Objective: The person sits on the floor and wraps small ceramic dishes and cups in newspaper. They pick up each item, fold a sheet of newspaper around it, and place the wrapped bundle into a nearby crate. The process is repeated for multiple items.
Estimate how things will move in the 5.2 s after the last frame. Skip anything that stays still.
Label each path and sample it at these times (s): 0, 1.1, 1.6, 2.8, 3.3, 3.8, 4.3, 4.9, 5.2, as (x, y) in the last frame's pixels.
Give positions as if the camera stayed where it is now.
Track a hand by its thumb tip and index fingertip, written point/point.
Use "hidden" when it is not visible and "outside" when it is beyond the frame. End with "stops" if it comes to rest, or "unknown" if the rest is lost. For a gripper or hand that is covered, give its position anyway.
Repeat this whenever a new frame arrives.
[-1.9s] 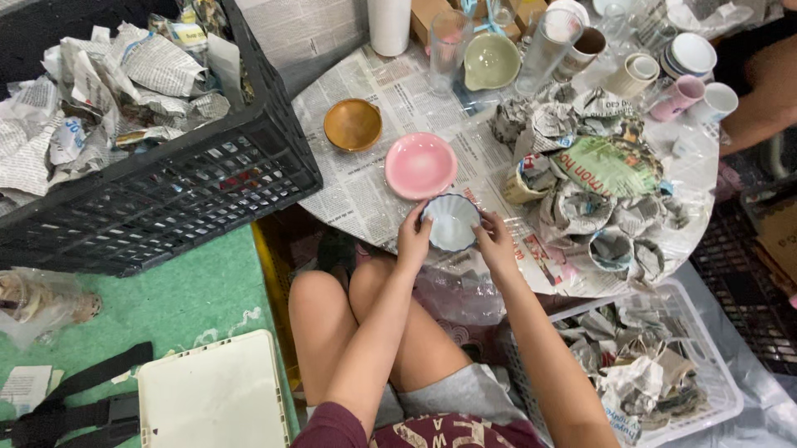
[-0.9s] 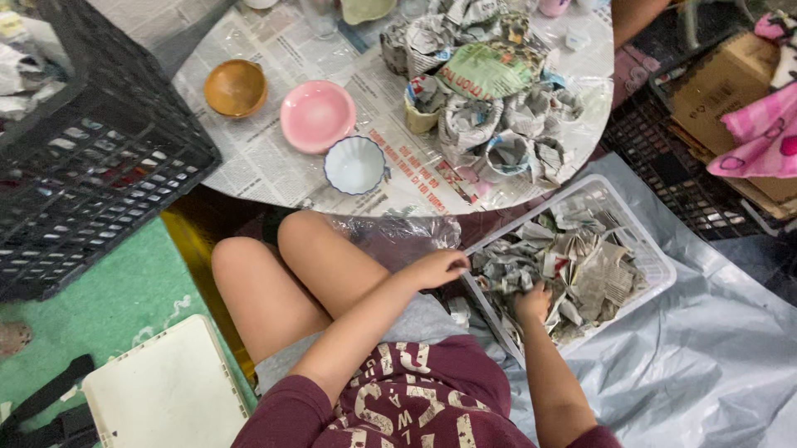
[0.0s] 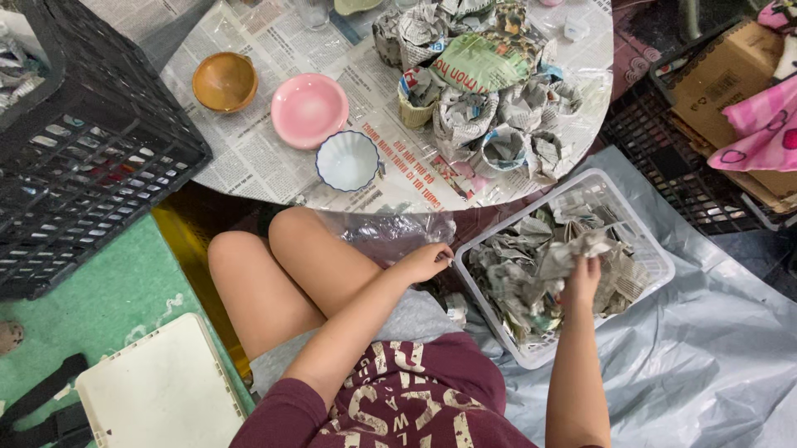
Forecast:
newspaper sheet with blue lettering: hidden hidden (523, 256) (337, 216) (268, 219) (286, 227) (295, 207) (310, 232) (314, 234)
crumpled newspaper scrap: (574, 254) (589, 269) (589, 269) hidden hidden hidden hidden hidden hidden
left hand: (456, 260)/(456, 254) (448, 264)/(448, 256) (480, 252)/(474, 246) (313, 231)/(333, 196) (214, 234)/(231, 199) (214, 246)/(237, 212) (239, 250)/(177, 241) (224, 228)/(226, 219) (233, 237)/(186, 241)
right hand: (578, 242)/(580, 235) (502, 258)/(510, 243) (505, 249)/(504, 240) (368, 235)/(361, 213) (341, 256)/(342, 245) (343, 192)/(346, 190) (353, 172)/(355, 153) (361, 163)/(358, 167) (355, 161)/(369, 187)

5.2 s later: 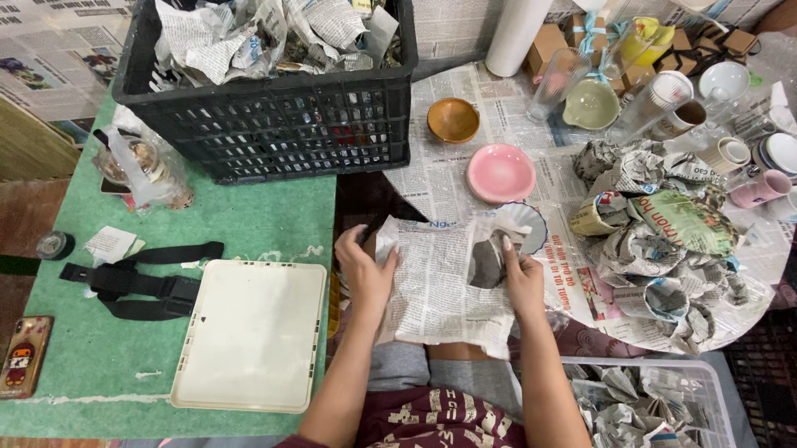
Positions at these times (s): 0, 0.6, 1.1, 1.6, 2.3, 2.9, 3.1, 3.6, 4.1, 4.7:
white scalloped bowl with blue rim: (523, 227) (523, 227) (523, 227) (523, 230) (482, 260) (472, 279) (458, 283) (447, 290) (448, 289) (424, 259)
newspaper sheet with blue lettering: (446, 284) (439, 279) (441, 282) (440, 283) (434, 279) (429, 284) (422, 283) (418, 278) (419, 276) (406, 260)
left hand: (392, 249)/(361, 231) (457, 306)/(457, 256) (477, 319)/(470, 265) (479, 318)/(468, 266) (475, 311)/(463, 267) (389, 260)/(378, 239) (388, 258)/(381, 242) (382, 256)/(375, 239) (389, 243)/(386, 229) (375, 228)/(375, 216)
right hand: (506, 246)/(502, 271) (485, 257)/(497, 262) (504, 271)/(517, 248) (521, 260)/(526, 252) (504, 284)/(502, 287) (480, 319)/(481, 305) (470, 320)/(472, 304) (468, 326)/(465, 307) (468, 323)/(467, 306) (443, 294)/(446, 279)

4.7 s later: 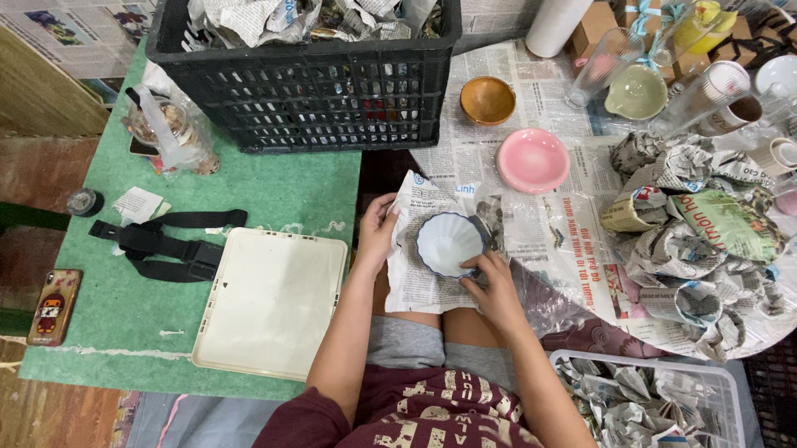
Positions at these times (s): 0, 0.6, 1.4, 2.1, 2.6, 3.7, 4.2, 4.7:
white scalloped bowl with blue rim: (450, 244) (449, 259) (451, 260) (493, 236) (491, 238) (450, 253) (450, 247) (459, 251)
newspaper sheet with blue lettering: (426, 244) (433, 236) (432, 238) (443, 240) (443, 242) (434, 234) (445, 236) (464, 255)
left hand: (398, 209)/(398, 197) (397, 206)/(395, 195) (399, 208)/(405, 199) (400, 207)/(403, 197) (402, 205)/(405, 196) (401, 207)/(404, 196) (413, 219)/(418, 205) (442, 256)/(443, 250)
right hand: (463, 281)/(467, 266) (461, 295)/(464, 277) (461, 298)/(464, 278) (488, 268)/(498, 261) (485, 274)/(495, 264) (458, 291)/(466, 275) (457, 285)/(466, 271) (485, 276)/(525, 250)

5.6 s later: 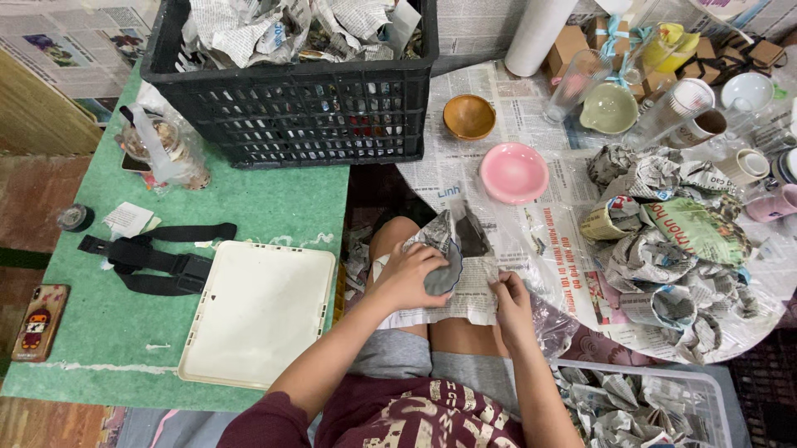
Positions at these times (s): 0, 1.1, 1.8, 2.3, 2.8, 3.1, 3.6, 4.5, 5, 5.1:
white scalloped bowl with blue rim: (440, 269) (437, 247) (445, 261) (436, 257) (433, 256) hidden hidden hidden hidden hidden
newspaper sheet with blue lettering: (455, 266) (453, 267) (443, 265) (429, 270) (431, 262) (436, 260) (436, 260) (429, 247) (441, 250) (436, 247)
left hand: (447, 300)/(444, 265) (432, 279)/(439, 259) (441, 286)/(443, 268) (390, 274)/(398, 252) (399, 258)/(404, 257) (400, 267)/(407, 254) (428, 269)/(424, 260) (439, 279)/(437, 262) (432, 282)/(421, 272) (431, 280)/(422, 271)
right hand: (492, 280)/(494, 283) (492, 290)/(494, 292) (473, 247)/(466, 235) (457, 255)/(454, 257) (445, 280)/(453, 265) (448, 279)/(451, 267) (446, 295)/(447, 259) (443, 271)/(445, 241) (477, 276)/(488, 245) (471, 293)/(476, 263)

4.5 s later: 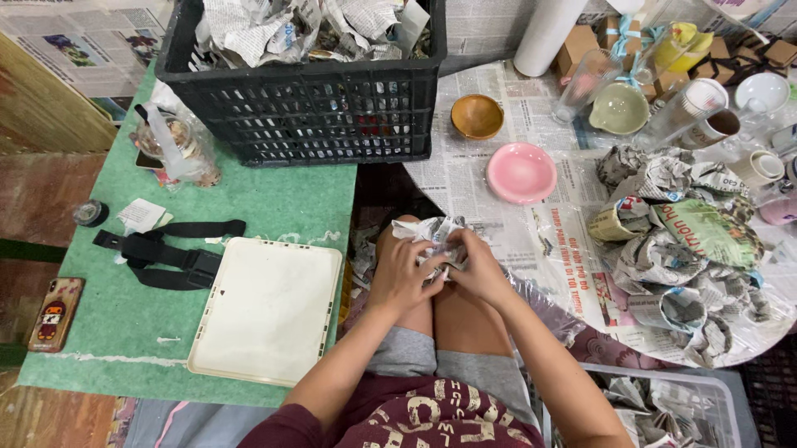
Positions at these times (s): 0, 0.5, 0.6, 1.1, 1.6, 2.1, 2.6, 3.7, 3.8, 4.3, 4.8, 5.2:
left hand: (445, 277)/(443, 260) (438, 280)/(427, 270) (437, 277)/(428, 269) (436, 283)/(427, 273) (382, 245)/(370, 225) (428, 232)/(431, 216) (428, 235)/(431, 222) (423, 273)/(428, 252) (423, 275)/(423, 259) (399, 248)/(392, 245) (428, 277)/(421, 266) (432, 264)/(432, 251)
right hand: (449, 268)/(451, 239) (483, 274)/(494, 243) (476, 291)/(482, 261) (458, 261)/(460, 259) (450, 263)/(457, 265) (447, 270)/(455, 272) (441, 276)/(447, 245) (448, 267)/(449, 264) (448, 268)/(447, 265) (448, 266)/(449, 264) (445, 267)/(451, 268) (441, 269)/(446, 261)

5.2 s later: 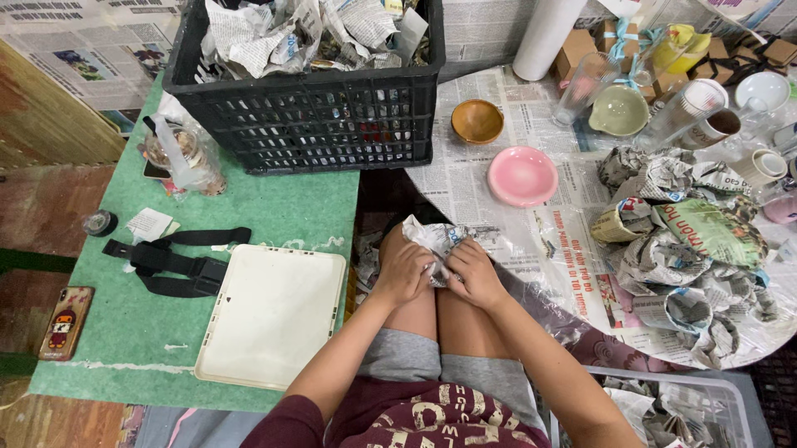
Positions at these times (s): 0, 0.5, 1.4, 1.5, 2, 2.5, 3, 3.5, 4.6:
newspaper sheet with blue lettering: (435, 246) (435, 245) (438, 260) (438, 259) (441, 253) (444, 251) (441, 252) (445, 260) (443, 269)
left hand: (435, 268)/(434, 256) (438, 256)/(429, 242) (435, 293)/(444, 244) (435, 300)/(444, 247) (436, 281)/(447, 260) (437, 261)/(435, 258) (439, 265)/(427, 265) (439, 277)/(425, 278) (434, 281)/(420, 283)
right hand: (443, 274)/(448, 265) (436, 292)/(444, 269) (439, 298)/(449, 275) (440, 296)/(445, 272) (442, 291)/(448, 270) (448, 267)/(451, 268) (443, 274)/(453, 251) (444, 307)/(444, 282) (500, 312)/(502, 299)

